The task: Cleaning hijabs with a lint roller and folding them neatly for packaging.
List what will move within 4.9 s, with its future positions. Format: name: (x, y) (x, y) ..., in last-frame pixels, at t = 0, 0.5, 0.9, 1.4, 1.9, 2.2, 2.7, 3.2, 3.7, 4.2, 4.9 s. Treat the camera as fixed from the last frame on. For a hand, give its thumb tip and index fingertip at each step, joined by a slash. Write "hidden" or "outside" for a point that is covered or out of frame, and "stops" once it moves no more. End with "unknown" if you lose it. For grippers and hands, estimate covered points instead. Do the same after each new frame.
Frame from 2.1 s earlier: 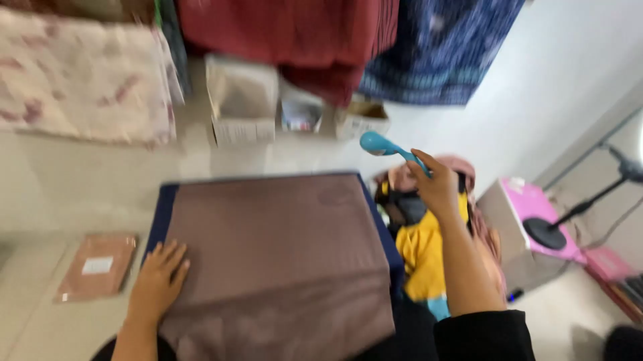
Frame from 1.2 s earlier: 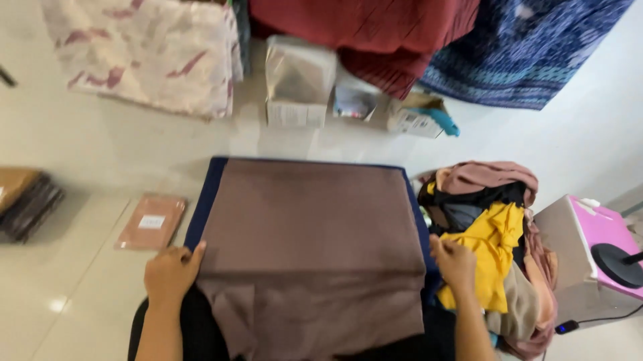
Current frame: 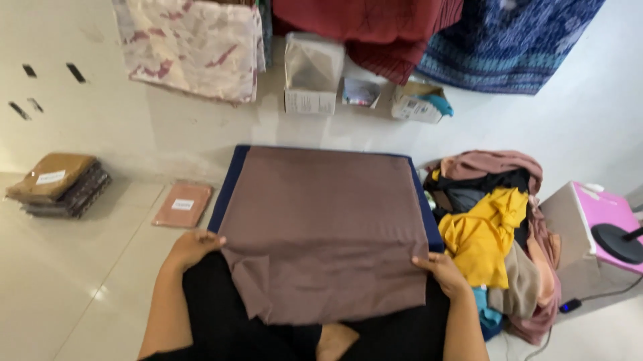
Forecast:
mauve-brown hijab: (323, 236) (323, 223) (320, 204) (312, 218) (310, 221) (304, 215) (309, 216) (315, 207) (318, 196) (319, 212) (316, 206)
left hand: (224, 242)/(219, 243) (210, 178)/(212, 187) (222, 129)/(222, 133) (241, 150)/(236, 156) (234, 148)/(232, 144) (182, 191)/(177, 194) (216, 233)/(197, 255) (218, 224)/(216, 237) (224, 212)/(219, 226) (219, 238)/(201, 244) (233, 207)/(223, 191)
right hand: (413, 260)/(413, 256) (453, 201)/(453, 200) (421, 140)/(420, 143) (395, 167)/(397, 174) (395, 169)/(402, 170) (428, 216)/(424, 217) (420, 247)/(416, 262) (421, 240)/(424, 248) (421, 230)/(428, 239) (429, 249)/(437, 254) (409, 219)/(413, 209)

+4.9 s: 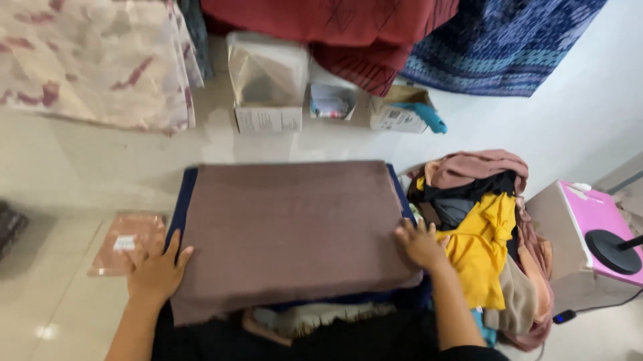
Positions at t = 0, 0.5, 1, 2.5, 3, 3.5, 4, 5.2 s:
blue lint roller: (420, 110) (401, 100) (283, 244) (304, 212) (368, 188) (295, 187) (389, 185) (413, 113)
left hand: (191, 252)/(174, 232) (177, 243)/(167, 228) (190, 244)/(190, 232) (205, 237)/(198, 216) (211, 221)/(202, 201) (224, 208)/(216, 189) (225, 210)/(218, 192) (160, 285)/(164, 272)
right hand: (398, 237)/(401, 223) (409, 108)/(417, 108) (316, 246)/(301, 233) (325, 211)/(311, 201) (389, 188)/(377, 178) (314, 184)/(298, 174) (409, 181)/(395, 176) (419, 117)/(424, 104)

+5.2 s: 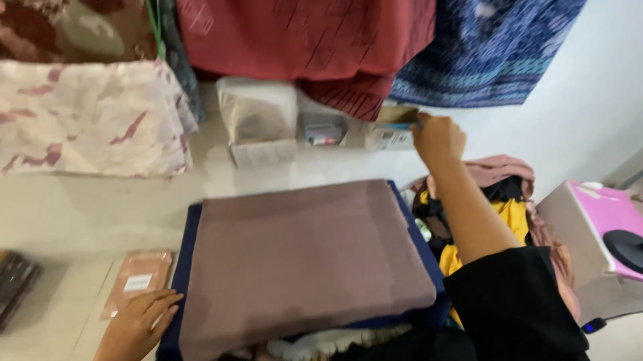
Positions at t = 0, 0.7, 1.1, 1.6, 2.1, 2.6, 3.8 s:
mauve-brown hijab: (303, 263) (302, 246) (300, 246) (300, 241) (294, 246) (298, 267) (303, 258)
left hand: (175, 310)/(178, 297) (175, 326)/(193, 309) (176, 313)/(179, 302) (191, 286)/(188, 292) (182, 301)/(177, 298) (178, 286)/(169, 281) (166, 305)/(160, 307)
right hand: (416, 128)/(421, 115) (432, 295)/(414, 270) (427, 293)/(409, 271) (417, 269)/(420, 270) (415, 275)/(425, 273) (426, 254)/(424, 246) (444, 280)/(442, 273)

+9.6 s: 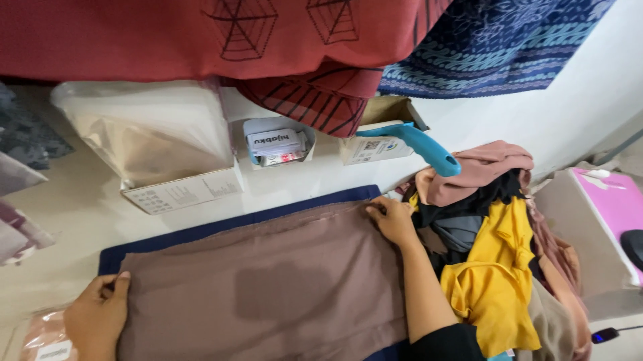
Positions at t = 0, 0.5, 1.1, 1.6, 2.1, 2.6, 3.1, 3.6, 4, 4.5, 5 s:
mauve-brown hijab: (263, 287) (264, 297) (284, 294) (285, 286) (287, 285) (284, 285) (273, 305) outside outside hidden hidden
left hand: (122, 277)/(115, 285) (124, 276)/(119, 283) (125, 283)/(121, 279) (127, 268)/(126, 272) (127, 274)/(116, 263) (131, 270)/(125, 273) (55, 326)/(37, 322) outside outside unknown
right hand: (369, 210)/(372, 208) (372, 209)/(371, 206) (372, 205)/(375, 202) (377, 203)/(380, 201) (376, 202)/(379, 200) (378, 204)/(378, 201) (408, 203)/(410, 198) (500, 209)/(508, 214) outside outside unknown

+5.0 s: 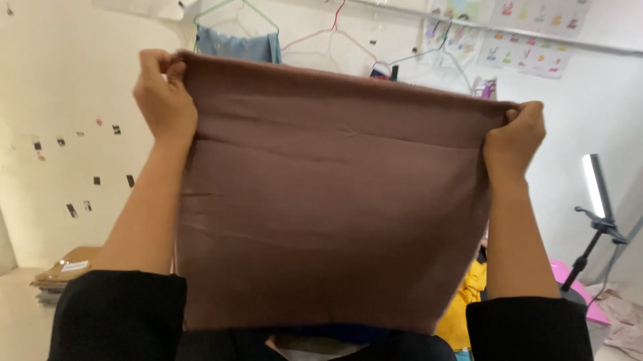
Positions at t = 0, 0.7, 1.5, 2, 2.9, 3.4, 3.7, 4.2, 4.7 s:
blue lint roller: (378, 190) (378, 190) (378, 190) (378, 190) (378, 190) (378, 190) (378, 190) (383, 199) (316, 258)
mauve-brown hijab: (327, 201) (304, 257) (301, 273) stops
left hand: (177, 61)/(170, 62) (234, 218)/(230, 221) (257, 250)/(247, 241) (261, 265)/(257, 255) (247, 285)/(245, 269) (268, 288)/(264, 274) (242, 295)/(238, 282) (247, 268)/(243, 258) (246, 260)/(244, 254)
right hand: (516, 120)/(512, 119) (397, 235)/(396, 235) (358, 254)/(367, 252) (343, 264)/(347, 256) (362, 284)/(369, 274) (333, 294)/(337, 278) (393, 300)/(389, 294) (388, 200)/(392, 194) (335, 261)/(328, 255)

